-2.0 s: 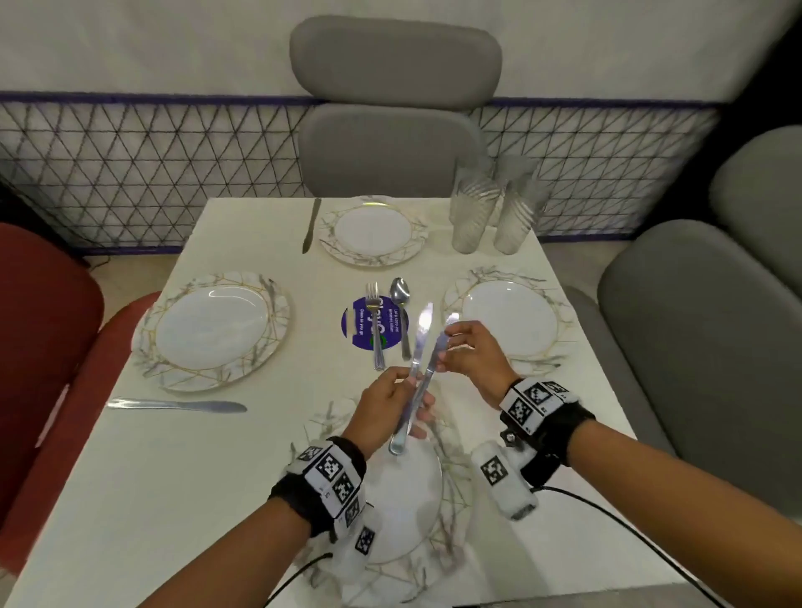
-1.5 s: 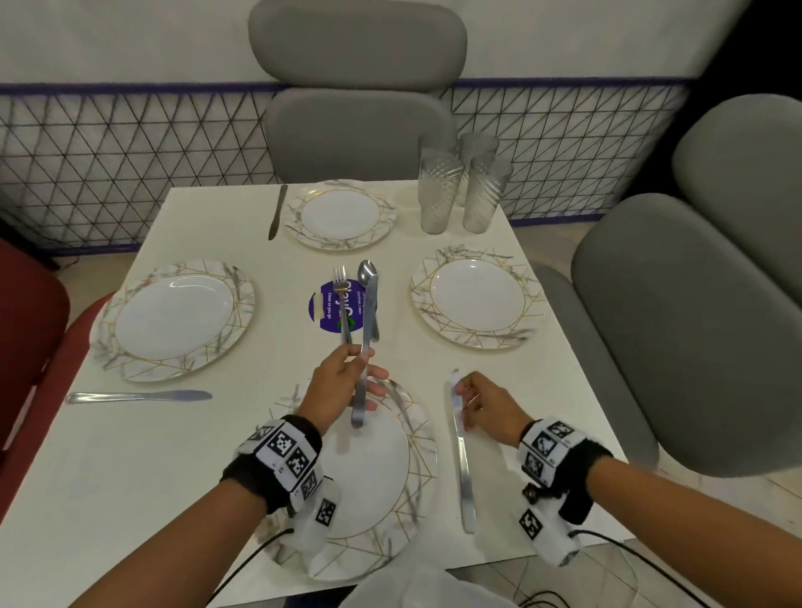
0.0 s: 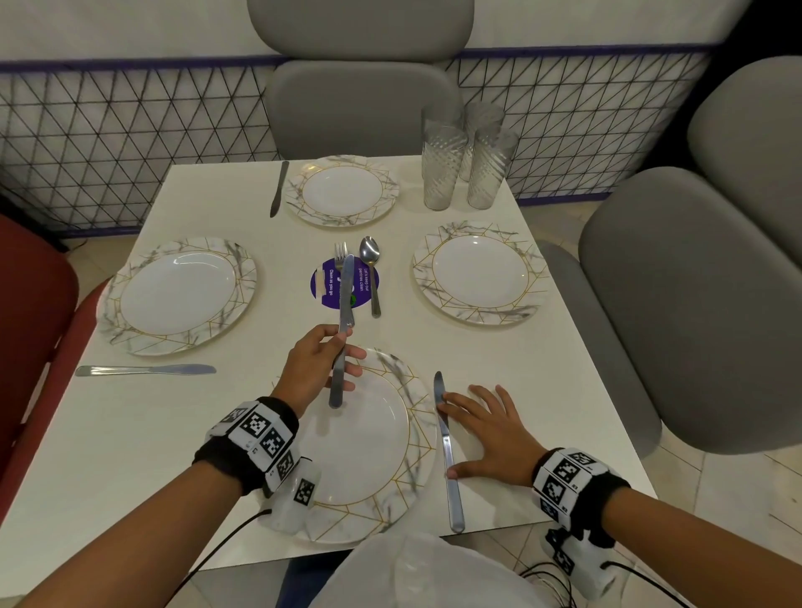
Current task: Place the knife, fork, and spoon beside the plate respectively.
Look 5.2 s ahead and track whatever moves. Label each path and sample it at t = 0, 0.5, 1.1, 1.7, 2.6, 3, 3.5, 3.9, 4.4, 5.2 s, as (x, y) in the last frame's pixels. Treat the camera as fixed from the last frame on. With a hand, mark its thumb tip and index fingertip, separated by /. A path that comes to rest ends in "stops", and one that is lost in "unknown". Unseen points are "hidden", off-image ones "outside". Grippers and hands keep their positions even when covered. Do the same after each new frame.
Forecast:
silver table knife: (342, 332) (343, 334) (343, 309) (353, 238) (469, 238) (464, 245) (468, 246) (474, 247) (473, 247) (489, 237)
left hand: (344, 329)/(351, 331) (339, 329)/(350, 332) (311, 301)/(320, 305) (336, 218)/(338, 226) (427, 202)/(435, 207) (418, 215)/(428, 210) (410, 227)/(428, 210) (419, 230)/(437, 212) (418, 232)/(437, 212) (325, 243)/(341, 240)
right hand: (448, 477)/(437, 402) (447, 475)/(438, 402) (356, 336)/(364, 311) (384, 265)/(375, 269) (520, 220)/(515, 212) (525, 231)/(510, 218) (529, 229)/(512, 212) (533, 228)/(519, 215) (531, 229)/(520, 215) (395, 254)/(388, 243)

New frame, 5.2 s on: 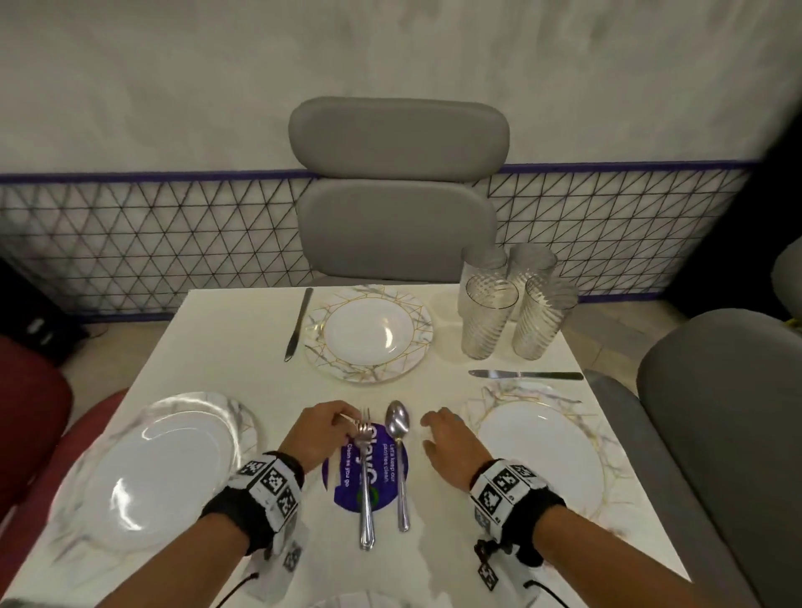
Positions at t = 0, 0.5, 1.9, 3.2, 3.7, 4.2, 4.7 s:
silver spoon: hidden hidden (259, 432) (257, 350) (268, 327) (280, 317) (283, 316)
silver spoon (stack of spoons): (401, 464) (389, 477) (146, 404) (59, 408) (53, 402) stops
left hand: (342, 422)/(361, 422) (304, 474)/(325, 473) (172, 414)/(188, 420) (97, 418)/(114, 422) (90, 415)/(106, 414) stops
right hand: (427, 435)/(418, 414) (400, 420)/(408, 417) (284, 423)/(287, 427) (270, 379)/(268, 380) (280, 366)/(270, 364) (285, 342)/(282, 348) (279, 331)/(274, 333)

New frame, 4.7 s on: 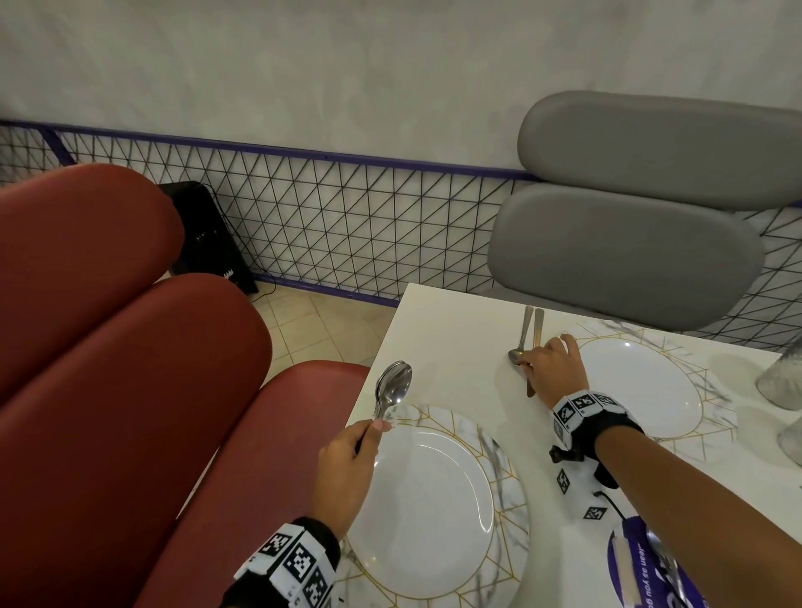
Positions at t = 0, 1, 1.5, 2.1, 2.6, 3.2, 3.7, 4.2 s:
silver spoon: hidden hidden (419, 447) outside outside outside outside outside
silver spoon (stack of spoons): (382, 406) (386, 410) (391, 438) outside outside outside (215, 597) outside
left hand: (378, 418)/(396, 422) (375, 423)/(392, 424) (404, 462)/(401, 483) outside outside outside outside outside
right hand: (529, 358)/(516, 357) (536, 362)/(516, 356) (448, 396)/(447, 391) (530, 558)/(552, 568) outside outside outside outside

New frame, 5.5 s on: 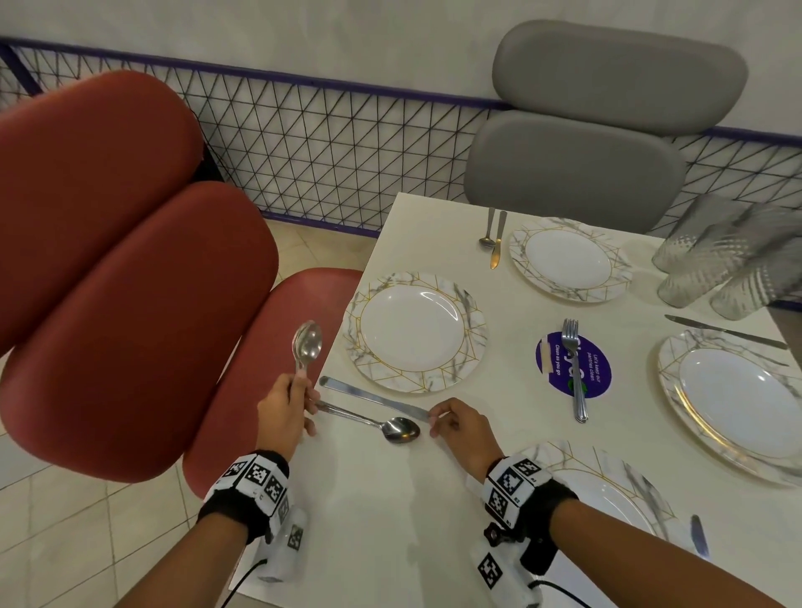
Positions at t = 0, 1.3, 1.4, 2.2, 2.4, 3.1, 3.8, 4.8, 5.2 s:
silver spoon (stack of spoons): (302, 366) (678, 448) (674, 447) (645, 461) (648, 463) (652, 467) (652, 481) (641, 467) (639, 468)
left hand: (303, 372)/(312, 387) (648, 450)/(657, 469) (645, 451)/(654, 469) (617, 464)/(624, 481) (617, 466)/(625, 483) (618, 469)/(630, 488) (632, 472)/(643, 478) (634, 460)/(633, 462) (630, 461)/(628, 464)
right hand: (442, 422)/(431, 420) (789, 578)/(797, 567) (764, 578)/(764, 568) outside/(738, 588) outside/(737, 592) outside/(742, 595) outside/(738, 552) outside/(747, 603) outside

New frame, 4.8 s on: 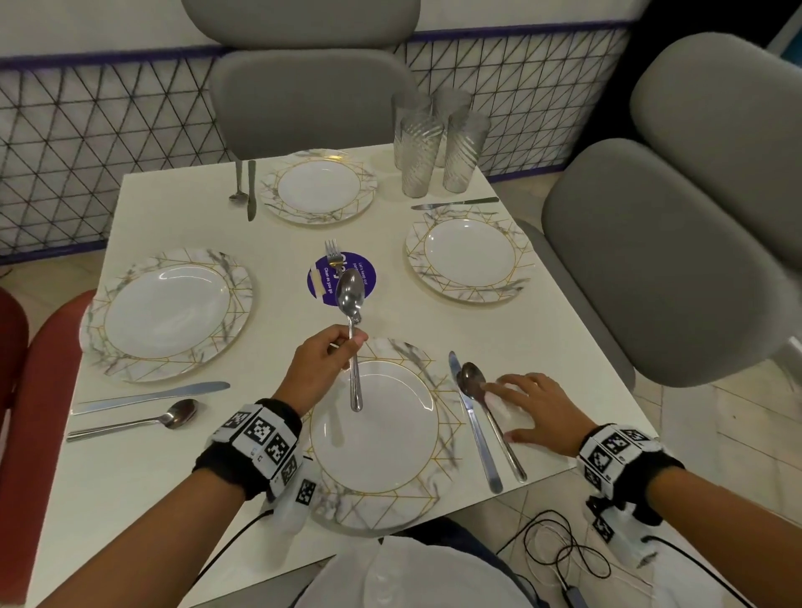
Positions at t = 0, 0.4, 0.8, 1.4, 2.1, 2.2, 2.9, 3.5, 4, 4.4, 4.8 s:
silver spoon: (493, 419) (492, 418) (494, 421) (484, 398) stops
silver spoon (stack of spoons): (352, 336) (352, 338) (355, 337) (401, 247) (451, 201) (449, 197) (453, 200) (455, 198) (457, 195) stops
left hand: (358, 333)/(365, 335) (358, 335)/(363, 338) (361, 335)/(367, 336) (414, 243)/(413, 244) (412, 191)/(419, 187) (411, 188)/(418, 185) (420, 191)/(420, 192) (426, 195)/(429, 189) (423, 191)/(424, 185) (361, 215)/(374, 214) (283, 270)/(299, 268)
right hand: (498, 443)/(484, 392) (492, 424)/(490, 413) (492, 432)/(480, 395) (429, 290)/(426, 292) (498, 192)/(494, 192) (501, 188)/(493, 184) (505, 198)/(488, 190) (505, 197)/(488, 188) (506, 193)/(491, 177) (445, 203)/(429, 187) (347, 245)/(340, 227)

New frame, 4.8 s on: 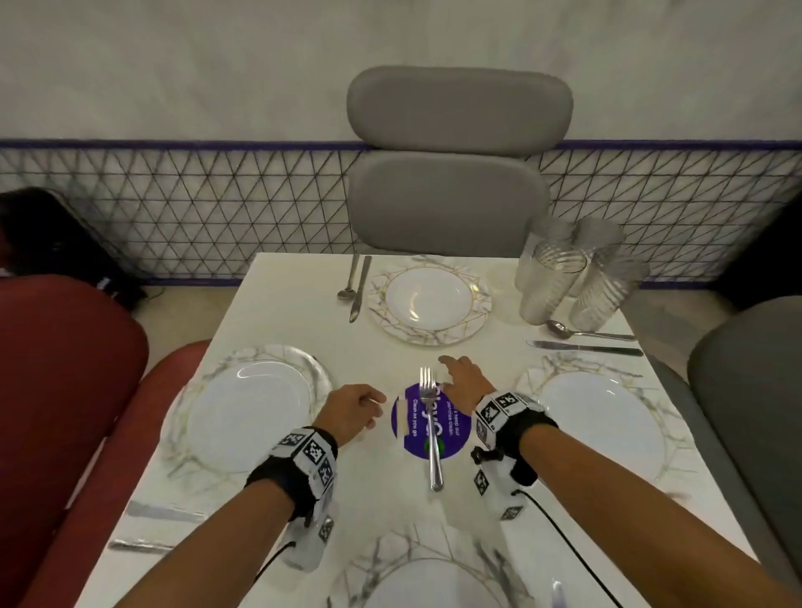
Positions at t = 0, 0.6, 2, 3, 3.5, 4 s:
silver fork: hidden hidden (499, 371) (493, 341) (499, 292) (496, 287)
bunch of silver forks: (432, 429) (407, 455) (326, 386) (369, 373) (389, 360) (395, 358)
left hand: (367, 403)/(384, 404) (396, 403)/(402, 411) (325, 396)/(330, 411) (368, 380)/(375, 395) (387, 368)/(396, 382) (393, 367)/(402, 381)
right hand: (442, 381)/(439, 355) (419, 389)/(410, 387) (533, 378)/(535, 383) (486, 390)/(488, 359) (507, 333)/(499, 308) (508, 329)/(501, 305)

